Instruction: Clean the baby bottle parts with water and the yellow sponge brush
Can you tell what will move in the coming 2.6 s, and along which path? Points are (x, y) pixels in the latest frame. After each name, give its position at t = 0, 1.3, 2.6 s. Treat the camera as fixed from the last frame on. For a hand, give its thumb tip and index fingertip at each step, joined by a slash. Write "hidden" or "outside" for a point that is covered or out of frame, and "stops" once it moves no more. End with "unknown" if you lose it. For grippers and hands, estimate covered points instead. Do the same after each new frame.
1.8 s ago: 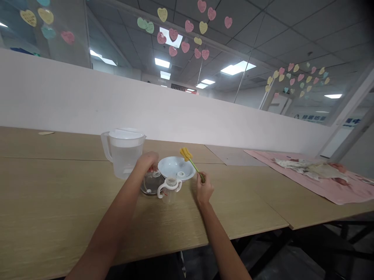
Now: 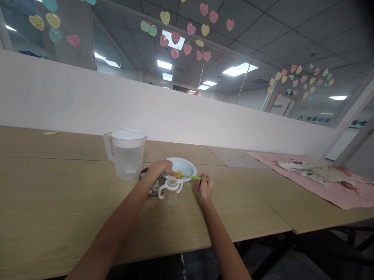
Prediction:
yellow sponge brush with green handle: (188, 177) (197, 167) (193, 164)
white bottle collar ring: hidden (188, 155) (178, 152)
left hand: (173, 177)/(169, 175) (188, 160)/(192, 147) (176, 158)/(187, 139)

